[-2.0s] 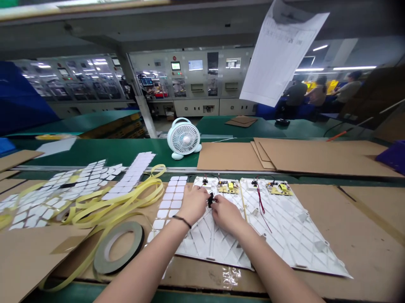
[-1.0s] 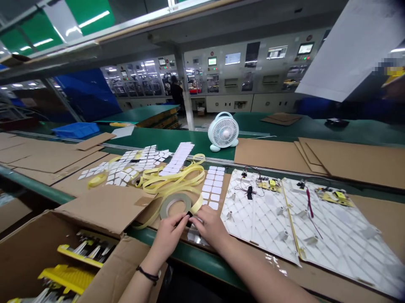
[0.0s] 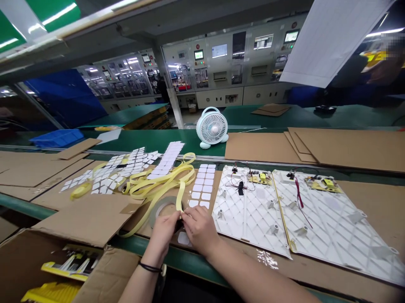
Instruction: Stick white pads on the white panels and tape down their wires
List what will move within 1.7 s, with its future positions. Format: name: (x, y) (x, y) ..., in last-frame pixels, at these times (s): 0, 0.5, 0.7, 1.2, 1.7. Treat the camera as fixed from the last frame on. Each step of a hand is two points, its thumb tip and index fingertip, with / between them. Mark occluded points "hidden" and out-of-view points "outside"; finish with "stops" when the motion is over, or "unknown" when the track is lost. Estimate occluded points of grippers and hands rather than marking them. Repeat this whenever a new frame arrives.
roll of black tape: (166, 213) (168, 215) (165, 215) (167, 209) (179, 200)
strip of black tape: hidden (184, 232) (181, 225) (280, 203) (387, 178)
left hand: (183, 211)/(176, 225) (164, 202)/(170, 208) (173, 226)/(178, 225) (175, 218)/(176, 220) (224, 202)/(226, 198)
right hand: (185, 219)/(179, 216) (179, 238)/(185, 236) (182, 228)/(188, 226) (175, 280)/(176, 279) (346, 199)/(385, 182)

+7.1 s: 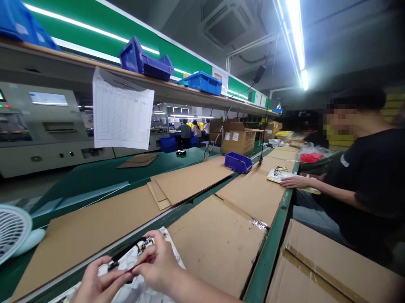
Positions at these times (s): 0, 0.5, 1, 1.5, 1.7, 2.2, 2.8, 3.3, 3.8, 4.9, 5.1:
white and yellow wired panel: (144, 274) (144, 274) (144, 274) (144, 274) (144, 274) (144, 274) (144, 274) (144, 274) (144, 274) (144, 274) outside
strip of black tape: hidden (158, 226) (186, 211) (188, 222) (188, 217) outside (134, 299) (134, 296) (130, 293) outside outside
left hand: (128, 267)/(112, 254) (127, 282)/(131, 279) (125, 283)/(130, 282) (127, 301)/(138, 297) (127, 302)/outside outside/(133, 265) outside/(128, 263) outside/(125, 275) outside unknown
right hand: (132, 275)/(144, 239) (142, 258)/(161, 227) (170, 234)/(183, 212) (185, 241)/(188, 222) (188, 235)/(189, 215) outside/(143, 281) (137, 300)/(134, 287) (139, 300)/(132, 286) (141, 297)/(122, 276) outside outside

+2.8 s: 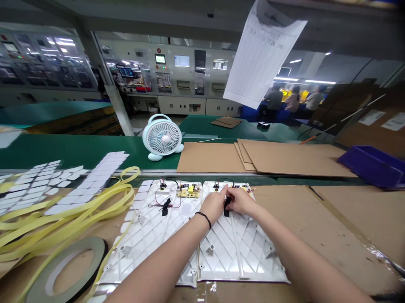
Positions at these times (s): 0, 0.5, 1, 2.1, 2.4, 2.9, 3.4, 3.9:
white and yellow wired panel: (239, 231) (239, 231) (239, 231) (239, 231) (235, 233) (225, 244) (190, 281) (158, 233)
left hand: (222, 203)/(227, 185) (220, 207)/(226, 190) (224, 214)/(226, 210) outside outside outside outside/(123, 262) (126, 220)/(136, 213)
right hand: (229, 208)/(230, 200) (229, 209)/(226, 199) (233, 209)/(223, 189) (228, 215)/(224, 205) (240, 280)/(234, 276) unknown

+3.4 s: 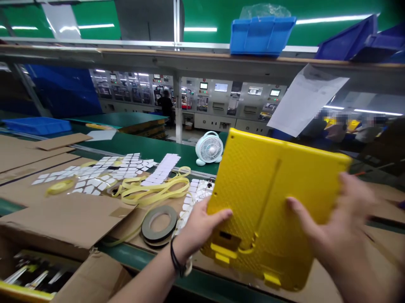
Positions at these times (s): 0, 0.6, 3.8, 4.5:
white and yellow wired panel: (273, 209) (215, 211) outside outside
left hand: (233, 213)/(231, 200) (201, 194)/(200, 193) outside outside

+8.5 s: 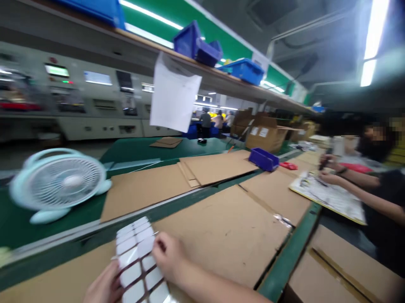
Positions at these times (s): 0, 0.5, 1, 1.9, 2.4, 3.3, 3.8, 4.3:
clear sheet of white pads: (139, 265) outside outside outside (141, 302) outside outside outside
small white adhesive pad: hidden hidden hidden hidden (139, 255) (149, 250) (160, 249) (165, 244)
left hand: (125, 258)/(129, 258) (125, 273)/(126, 275) (130, 276)/(133, 274) (130, 272)/(128, 268) (122, 273)/(122, 267) (140, 274)/(126, 272) (140, 273)/(127, 267) (138, 272)/(128, 263)
right hand: (155, 247)/(154, 250) (144, 263)/(147, 251) (150, 261)/(139, 259) (147, 267)/(140, 257) (148, 258)/(144, 262) (142, 269)/(155, 248) (139, 272)/(159, 251) (147, 260)/(164, 245)

